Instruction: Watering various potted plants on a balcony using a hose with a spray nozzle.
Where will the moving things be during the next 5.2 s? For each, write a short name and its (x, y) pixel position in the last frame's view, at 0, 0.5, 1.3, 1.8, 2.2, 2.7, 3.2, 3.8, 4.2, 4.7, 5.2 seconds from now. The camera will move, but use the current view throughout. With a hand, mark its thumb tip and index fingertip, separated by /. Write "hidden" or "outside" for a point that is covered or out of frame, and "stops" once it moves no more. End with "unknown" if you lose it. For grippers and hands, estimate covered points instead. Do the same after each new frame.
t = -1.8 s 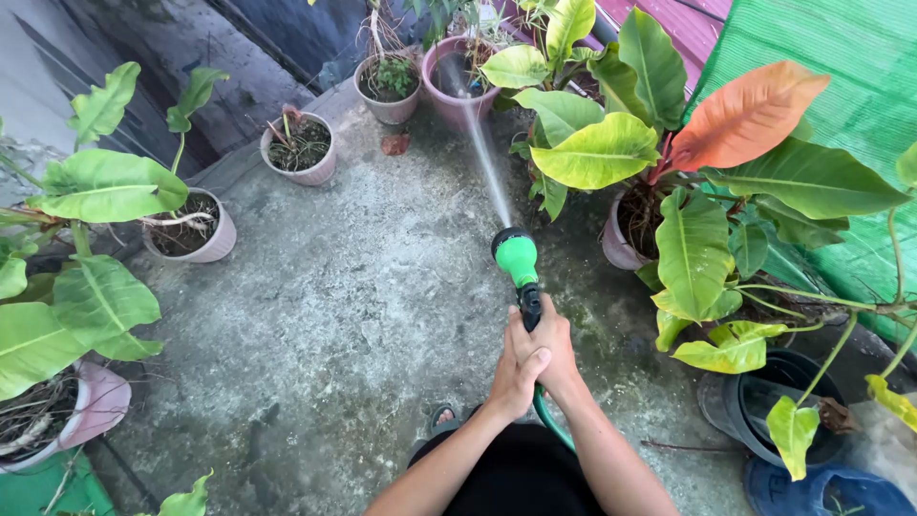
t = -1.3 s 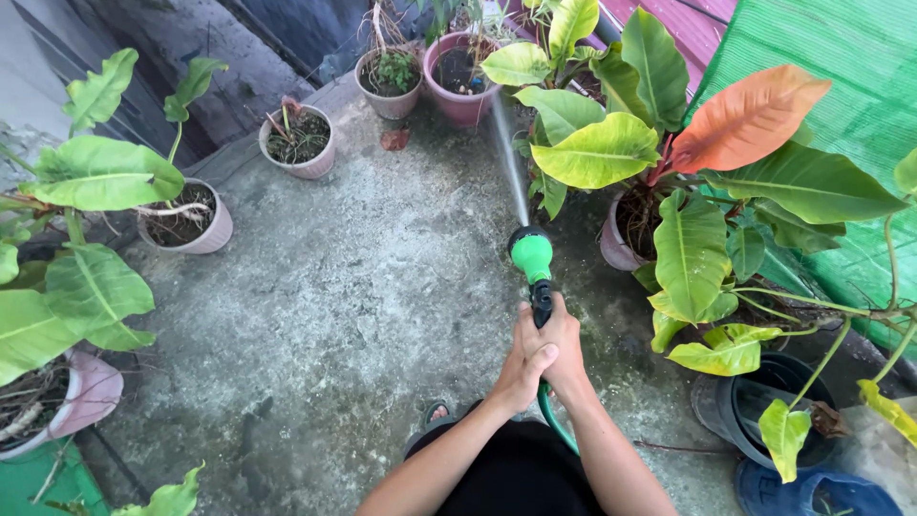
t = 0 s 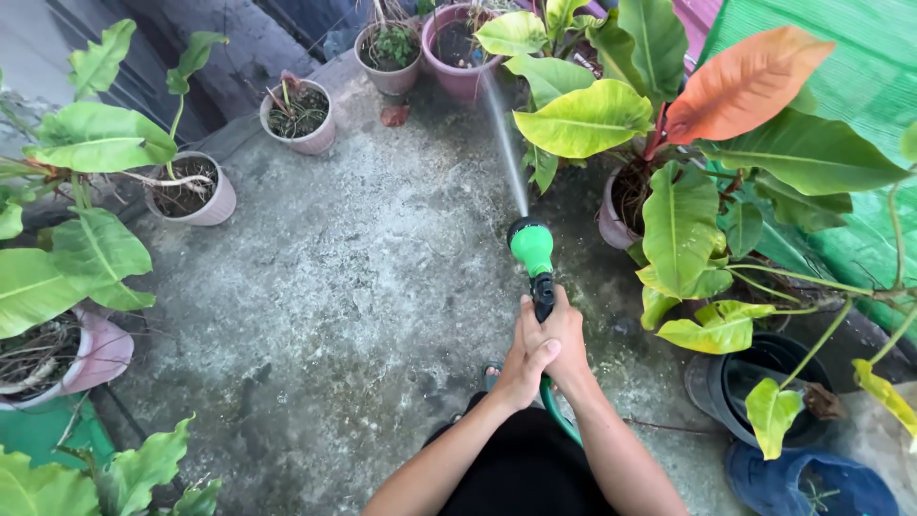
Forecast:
green and black hose spray nozzle: (534, 257) (533, 296) (582, 291) (601, 297) (587, 309) (537, 343) (530, 343) (599, 327) (616, 328) (612, 339) (596, 362)
left hand: (551, 343)/(529, 299) (553, 394)/(526, 337) (615, 386)/(579, 340) (641, 394)/(595, 339) (621, 411)/(578, 351) (584, 446)/(545, 386) (581, 441)/(540, 384) (660, 420)/(605, 369) (682, 419)/(623, 370) (676, 440)/(614, 384) (661, 470)/(598, 402)
right hand: (525, 299)/(542, 306) (524, 342)/(542, 346) (577, 336)/(593, 339) (598, 342)/(614, 344) (579, 355)/(599, 358) (538, 394)/(556, 393) (534, 394)/(551, 389) (605, 375)/(619, 369) (624, 377)/(637, 372) (616, 388)/(628, 381) (599, 410)/(613, 406)

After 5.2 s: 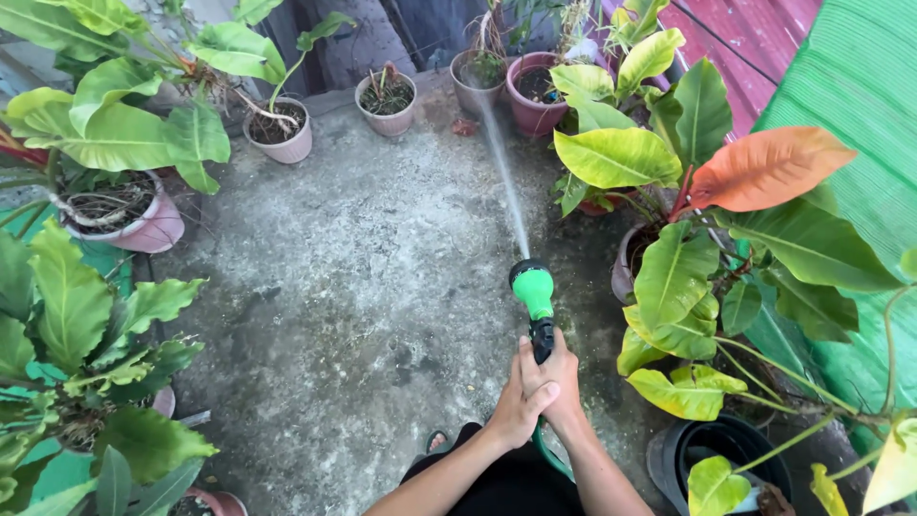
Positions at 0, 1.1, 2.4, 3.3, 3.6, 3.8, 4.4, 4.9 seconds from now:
green and black hose spray nozzle: (536, 298) (596, 351) (525, 359) (595, 383) (612, 410) (588, 429) (551, 481) (578, 458)
left hand: (553, 388)/(529, 341) (625, 455)/(586, 395) (510, 463)/(505, 395) (612, 500)/(578, 423) outside/(598, 452) outside/(585, 471) outside outside/(582, 498)
right hand: (524, 339)/(539, 345) (584, 395)/(598, 402) (501, 398)/(518, 408) (577, 427)/(594, 434) (599, 459)/(615, 460) (587, 483)/(600, 481) outside (585, 514)/(595, 502)

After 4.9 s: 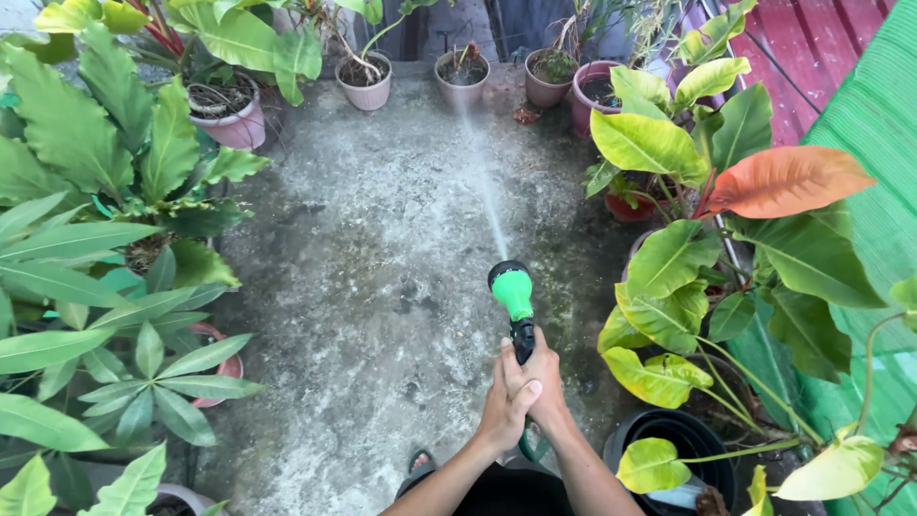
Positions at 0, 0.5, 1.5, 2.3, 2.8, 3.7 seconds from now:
green and black hose spray nozzle: (514, 301) (576, 289) (541, 296) (553, 294) (556, 287) (537, 290)
left hand: (534, 385)/(510, 344) (606, 367)/(566, 328) (561, 378)/(534, 339) (573, 375)/(540, 334) (580, 366)/(544, 327) (578, 363)/(543, 332)
right hand: (506, 341)/(519, 344) (568, 329)/(581, 332) (529, 338)/(544, 341) (542, 333)/(556, 338) (547, 327)/(560, 329) (540, 329)/(552, 330)

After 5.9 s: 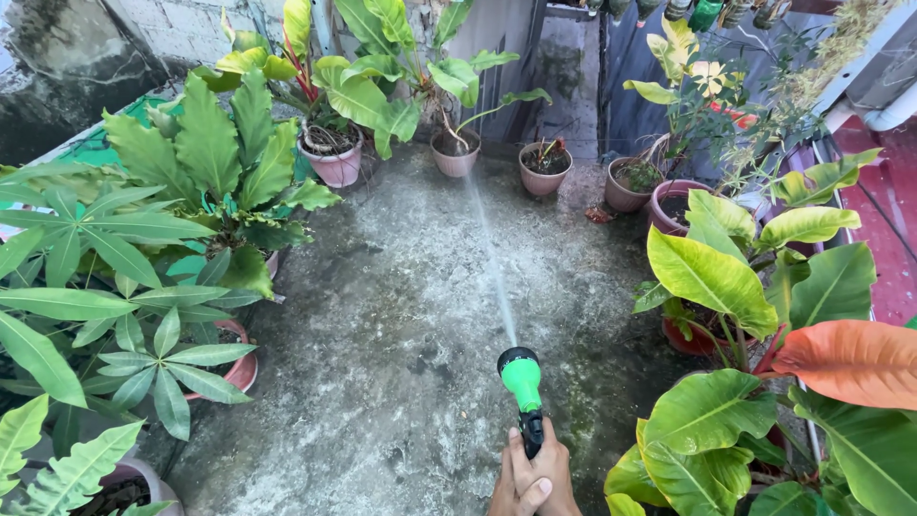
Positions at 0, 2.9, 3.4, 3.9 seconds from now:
green and black hose spray nozzle: (523, 390) (493, 398) (451, 395) (407, 403)
left hand: (542, 479)/(519, 434) (523, 441)/(525, 431) (488, 444)/(493, 433) (439, 478)/(421, 454)

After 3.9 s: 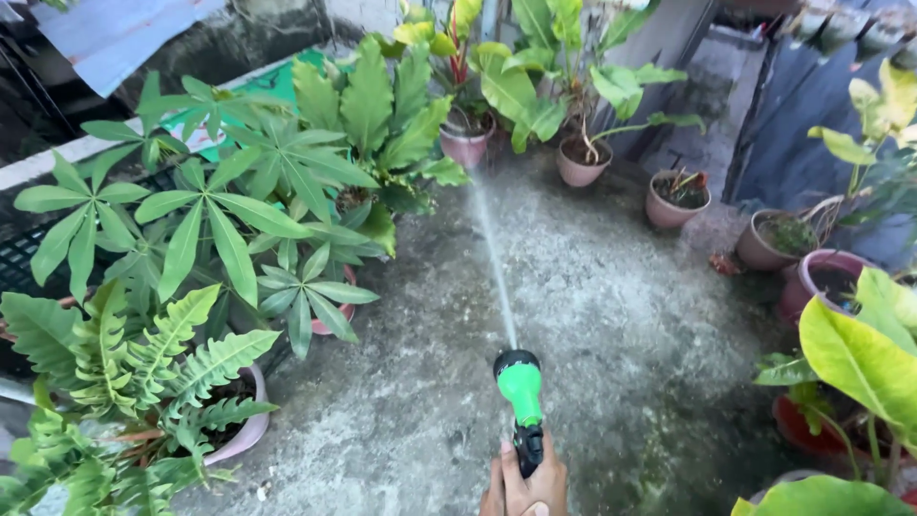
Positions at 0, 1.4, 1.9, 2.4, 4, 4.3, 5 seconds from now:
green and black hose spray nozzle: (523, 397) (528, 303) (528, 291) (522, 278) (505, 274) (507, 284) (506, 291)
left hand: (531, 480)/(516, 450) (514, 335)/(526, 326) (507, 334)/(511, 324) (533, 345)/(516, 324) (513, 336)/(501, 316) (508, 367)/(510, 356) (510, 338)/(511, 328)

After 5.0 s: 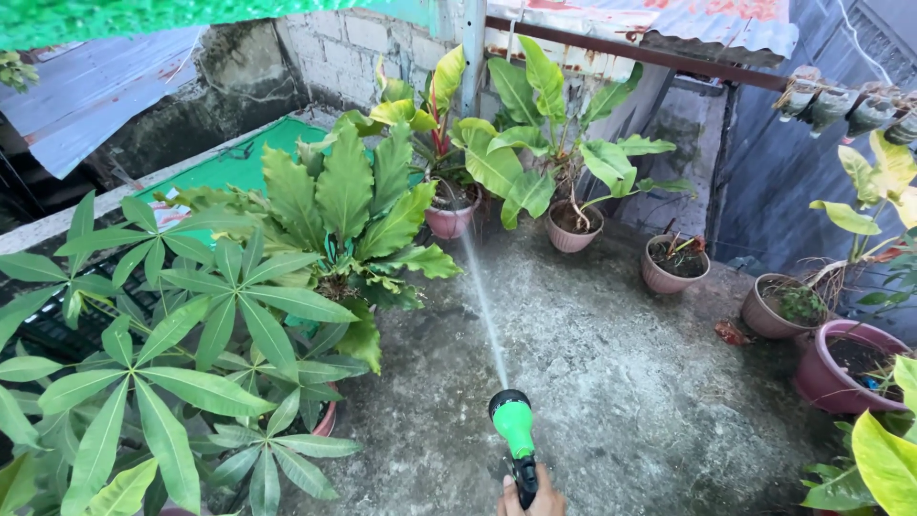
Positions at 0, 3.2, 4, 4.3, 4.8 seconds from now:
green and black hose spray nozzle: (516, 433) (483, 484) (513, 499) (501, 487) (448, 450)
right hand: (510, 479)/(524, 467) outside outside outside (460, 498)/(475, 489)

